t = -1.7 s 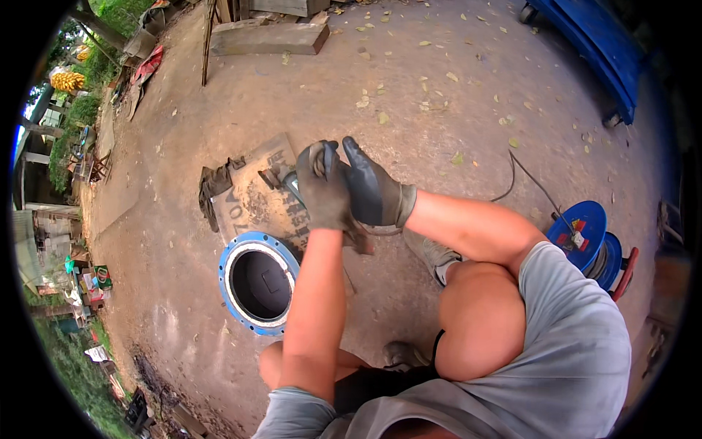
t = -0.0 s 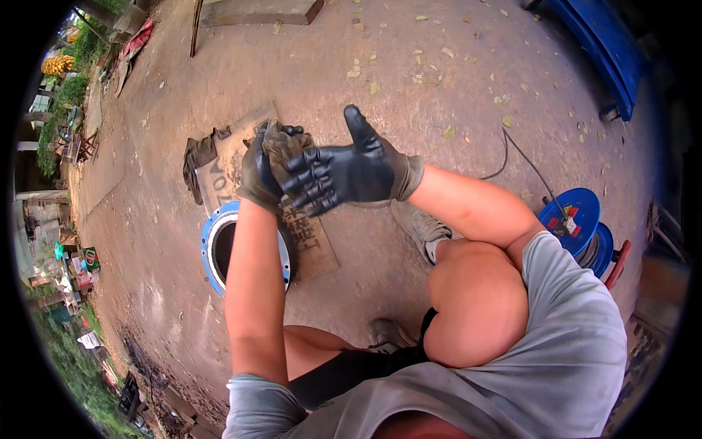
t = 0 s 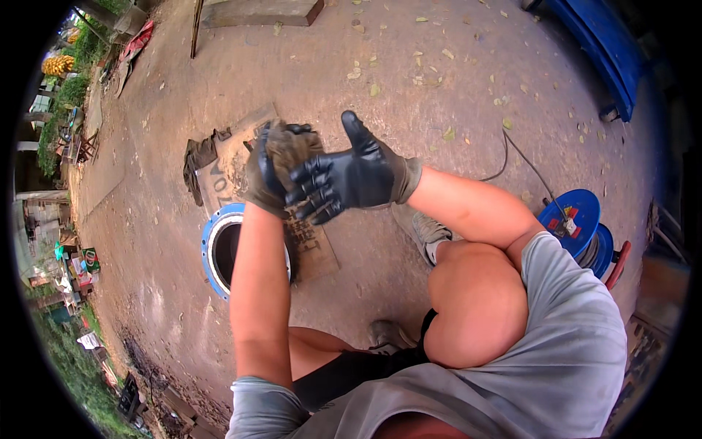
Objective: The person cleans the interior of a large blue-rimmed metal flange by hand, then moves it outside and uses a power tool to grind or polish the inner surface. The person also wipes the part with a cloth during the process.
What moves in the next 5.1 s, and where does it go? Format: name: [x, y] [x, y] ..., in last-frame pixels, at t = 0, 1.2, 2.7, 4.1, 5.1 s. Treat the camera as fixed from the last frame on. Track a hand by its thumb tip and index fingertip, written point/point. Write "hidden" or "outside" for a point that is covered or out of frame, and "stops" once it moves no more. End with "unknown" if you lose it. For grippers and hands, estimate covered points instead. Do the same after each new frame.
crumpled brown rag: [292, 149] [319, 144] [323, 86] stops
green angle grinder: [277, 165] [277, 165] [277, 165] [296, 239] [286, 176]
left hand: [296, 127]/[315, 130] [288, 172]/[307, 140] [280, 283]/[298, 265] [247, 244]/[259, 235] [244, 171]/[253, 163]
right hand: [347, 109]/[292, 182] [298, 146]/[291, 127] [285, 138]/[276, 101] [350, 309]/[296, 261] [332, 199]/[286, 175]

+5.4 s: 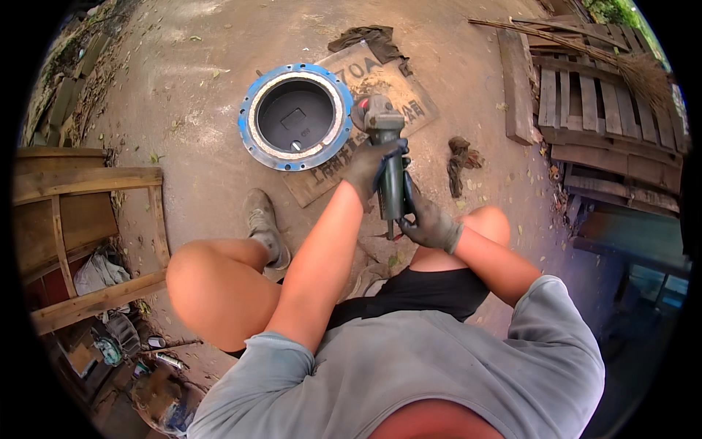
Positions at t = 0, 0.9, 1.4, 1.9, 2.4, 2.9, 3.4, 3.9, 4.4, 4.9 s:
green angle grinder: [388, 161] [358, 166] [327, 173] [357, 177] [365, 172] [372, 171] [371, 159] [375, 153] [373, 139] [372, 140]
left hand: [402, 141]/[401, 141] [355, 150]/[351, 147] [327, 161]/[326, 159] [360, 164]/[358, 162] [373, 164]/[372, 163] [373, 163]/[370, 162] [378, 152]/[378, 152] [379, 140]/[382, 143] [383, 130]/[373, 132] [383, 129]/[377, 134]
right hand: [401, 222]/[405, 180] [379, 211]/[372, 175] [351, 206]/[348, 178] [378, 211]/[380, 186] [377, 205]/[381, 198] [375, 203]/[378, 195] [374, 193]/[380, 189] [375, 182]/[382, 182] [373, 168]/[381, 164] [372, 168]/[380, 167]

